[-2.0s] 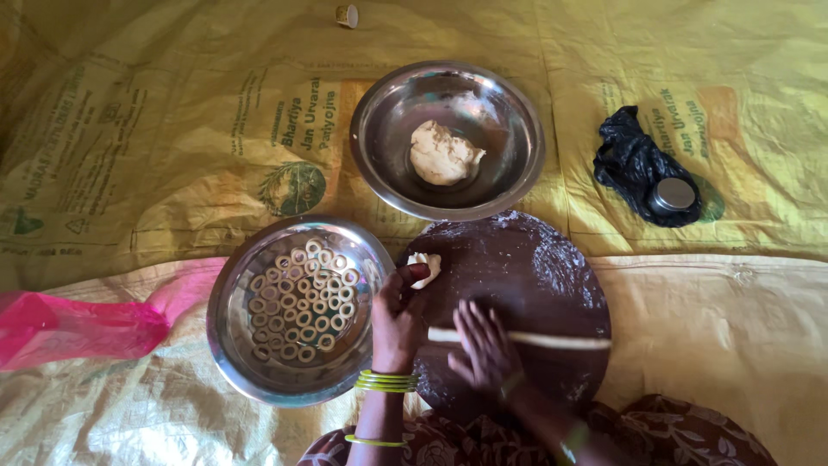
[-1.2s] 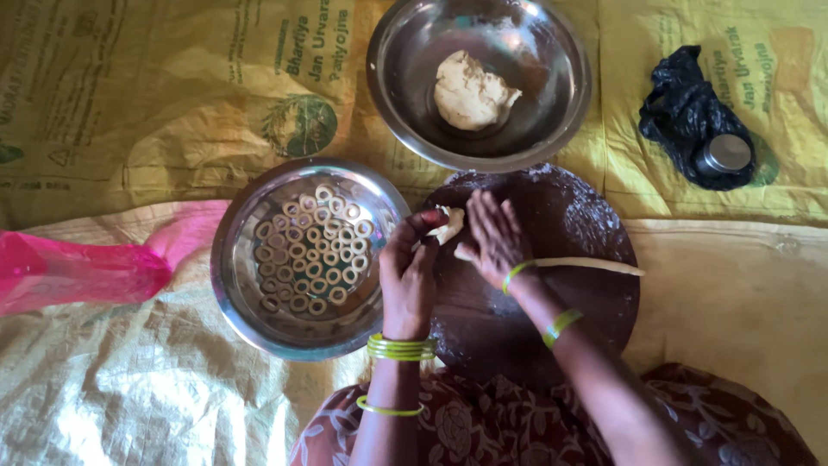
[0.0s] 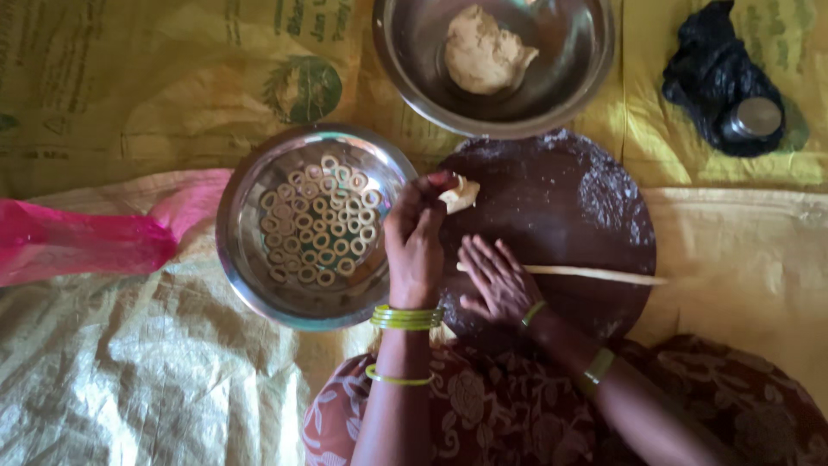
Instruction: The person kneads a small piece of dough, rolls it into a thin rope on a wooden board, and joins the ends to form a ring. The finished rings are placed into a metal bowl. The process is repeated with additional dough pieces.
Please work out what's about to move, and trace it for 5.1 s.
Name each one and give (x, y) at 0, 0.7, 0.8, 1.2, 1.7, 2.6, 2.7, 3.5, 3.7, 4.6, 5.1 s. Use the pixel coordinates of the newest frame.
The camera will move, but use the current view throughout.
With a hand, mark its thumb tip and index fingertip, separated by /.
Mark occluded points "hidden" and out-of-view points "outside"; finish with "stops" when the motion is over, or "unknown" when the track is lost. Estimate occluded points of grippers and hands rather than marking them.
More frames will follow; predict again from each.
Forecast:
long dough rope: (559, 271) (567, 270) (568, 269) (559, 311) (554, 278) (574, 295) (587, 293) (614, 300) (599, 297) (582, 282) (549, 271)
left hand: (436, 208)/(446, 183) (434, 220)/(440, 194) (435, 219)/(442, 192) (432, 213)/(440, 190) (434, 216)/(445, 196) (431, 215)/(444, 191) (432, 218)/(443, 193) (433, 216)/(446, 195) (433, 213)/(435, 185) (411, 208)/(416, 178) (447, 223)/(453, 198)
right hand: (459, 299)/(464, 248) (472, 260)/(484, 209) (473, 264)/(483, 211) (473, 357)/(454, 314) (453, 300)/(454, 251) (475, 315)/(447, 286) (475, 319)/(449, 276) (468, 321)/(439, 272) (463, 314)/(440, 263) (461, 280)/(445, 232) (552, 284)/(557, 260)

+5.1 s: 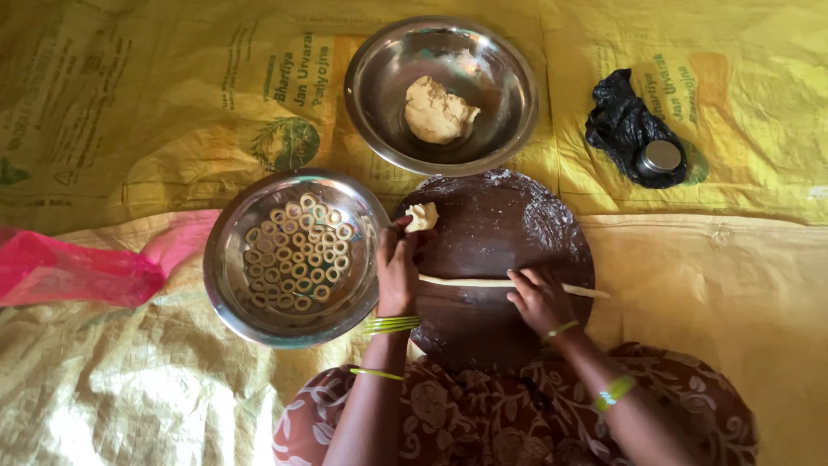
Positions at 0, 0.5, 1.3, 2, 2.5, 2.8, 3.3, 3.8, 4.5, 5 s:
long dough rope: (505, 283) (497, 290) (488, 275) (499, 279) (496, 291) (505, 290) (500, 281) (493, 289) (494, 293) (500, 297)
left hand: (403, 235)/(409, 215) (508, 298)/(505, 267) (496, 283)/(484, 274) (464, 274)/(450, 255) (447, 264)/(438, 256) (462, 278)/(452, 274) (446, 295)/(439, 275) (449, 293)/(421, 272) (454, 297)/(426, 272) (449, 301)/(425, 278)
right hand: (509, 295)/(510, 273) (510, 301)/(505, 290) (567, 189)/(568, 174) (535, 293)/(535, 269) (549, 283)/(540, 263) (553, 283)/(556, 273) (518, 301)/(540, 264) (517, 320)/(540, 280) (517, 312)/(545, 274) (529, 333)/(552, 291)

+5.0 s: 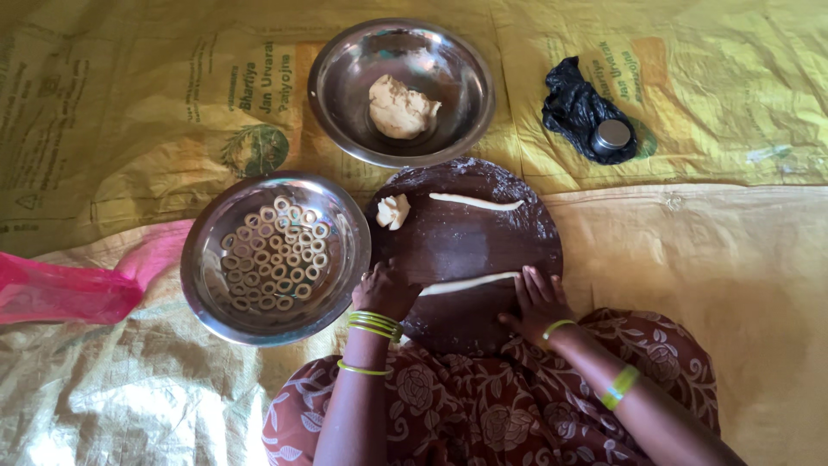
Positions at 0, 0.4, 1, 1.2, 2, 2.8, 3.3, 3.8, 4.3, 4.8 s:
long dough rope: (471, 282) (479, 283) (463, 264) (480, 289) (477, 262) (464, 267) (461, 263) (466, 285) (458, 279) (471, 304)
left hand: (419, 288)/(395, 269) (420, 288)/(395, 268) (419, 288)/(393, 267) (425, 292)/(402, 274) (422, 270)/(414, 271) (430, 284)/(403, 267) (429, 285)/(402, 271) (417, 281)/(387, 263) (422, 279)/(391, 260) (426, 279)/(403, 266)
right hand: (501, 313)/(519, 272) (516, 306)/(537, 266) (484, 297)/(495, 253) (518, 291)/(520, 262) (528, 267)/(523, 253) (482, 291)/(496, 251) (479, 286)/(494, 249) (517, 298)/(539, 256) (445, 263)/(464, 221) (459, 313)/(472, 265)

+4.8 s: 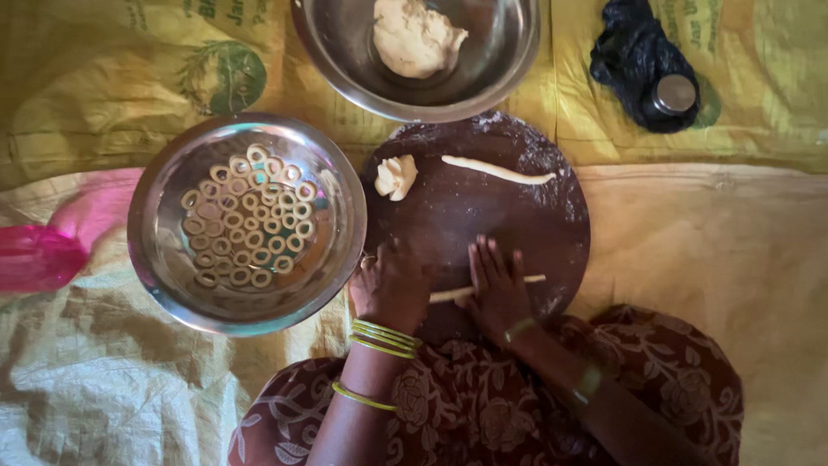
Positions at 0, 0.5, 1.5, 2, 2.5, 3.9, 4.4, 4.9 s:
long dough rope: (471, 290) (470, 242) (485, 286) (486, 241) (517, 278) (501, 233) (506, 289) (506, 256)
left hand: (427, 269)/(399, 249) (429, 271)/(397, 242) (423, 274)/(421, 273) (434, 265)/(424, 250) (437, 259)/(417, 223) (422, 260)/(386, 220) (427, 263)/(389, 230) (417, 256)/(371, 204)
right hand: (456, 298)/(476, 246) (449, 193)/(492, 154) (540, 274)/(539, 271) (467, 245)/(487, 201) (448, 292)/(470, 245) (414, 197)/(446, 143) (420, 336)/(432, 277) (402, 258)/(421, 202)

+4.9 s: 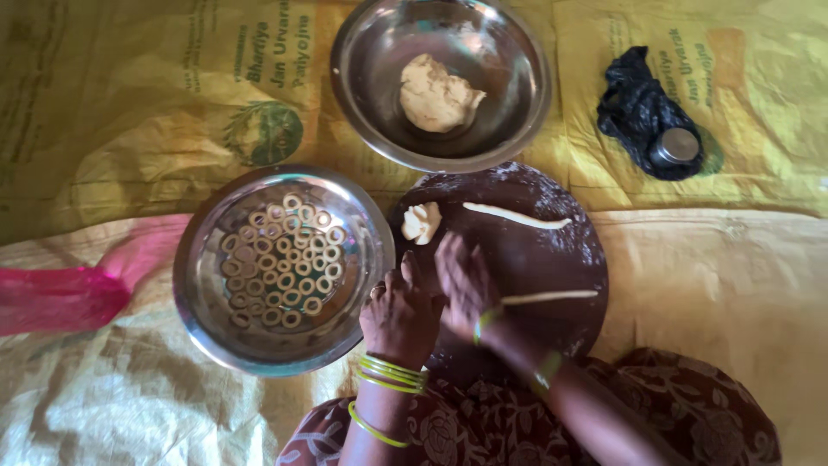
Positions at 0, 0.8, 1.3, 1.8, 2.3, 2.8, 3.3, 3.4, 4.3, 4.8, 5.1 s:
long dough rope: (528, 298) (533, 336) (527, 302) (526, 328) (522, 306) (537, 307) (526, 308) (524, 308) (541, 311) (527, 331) (527, 300)
left hand: (444, 298)/(402, 249) (450, 302)/(408, 248) (451, 297)/(405, 249) (439, 292)/(402, 257) (442, 294)/(400, 256) (437, 289)/(397, 253) (428, 286)/(402, 272) (433, 289)/(402, 271) (440, 291)/(403, 270) (443, 297)/(404, 258) (439, 299)/(400, 269)
right hand: (427, 300)/(445, 247) (444, 362)/(443, 338) (428, 303)/(451, 253) (477, 347)/(483, 308) (429, 357)/(444, 310) (478, 291)/(481, 252) (445, 330)/(452, 275) (436, 347)/(440, 295) (461, 286)/(477, 232) (447, 327)/(471, 276) (451, 256)/(480, 210)

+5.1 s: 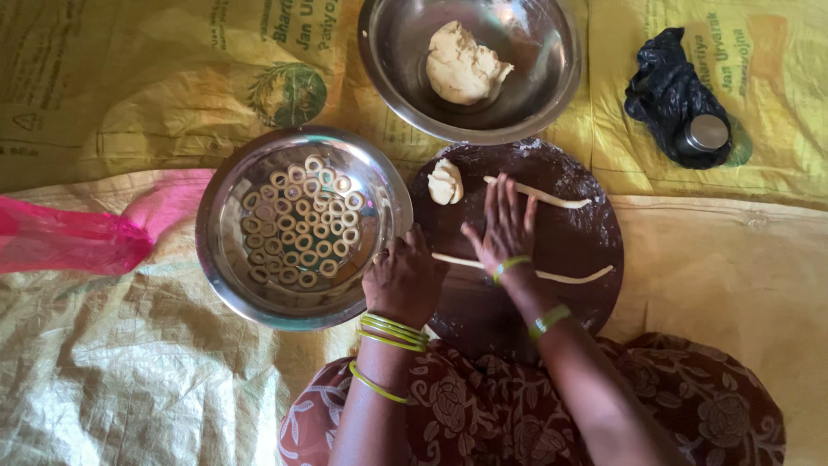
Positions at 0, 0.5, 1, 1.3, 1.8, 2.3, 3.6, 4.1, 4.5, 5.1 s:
long dough rope: (533, 273) (537, 285) (514, 265) (530, 302) (543, 255) (527, 296) (526, 296) (525, 276) (520, 253) (527, 290)
left hand: (448, 262)/(412, 230) (456, 264)/(419, 225) (449, 264)/(416, 237) (446, 259)/(414, 230) (440, 257)/(411, 230) (446, 263)/(414, 234) (444, 274)/(415, 252) (432, 265)/(401, 234) (437, 274)/(406, 240) (438, 270)/(403, 233)
right hand: (461, 224)/(494, 181) (464, 243)/(492, 200) (477, 210)/(511, 170) (468, 316)/(490, 275) (488, 197)/(522, 163) (480, 327)/(498, 278) (545, 284)/(574, 239) (517, 296)/(547, 258) (507, 234)/(540, 191) (516, 343)/(531, 294)

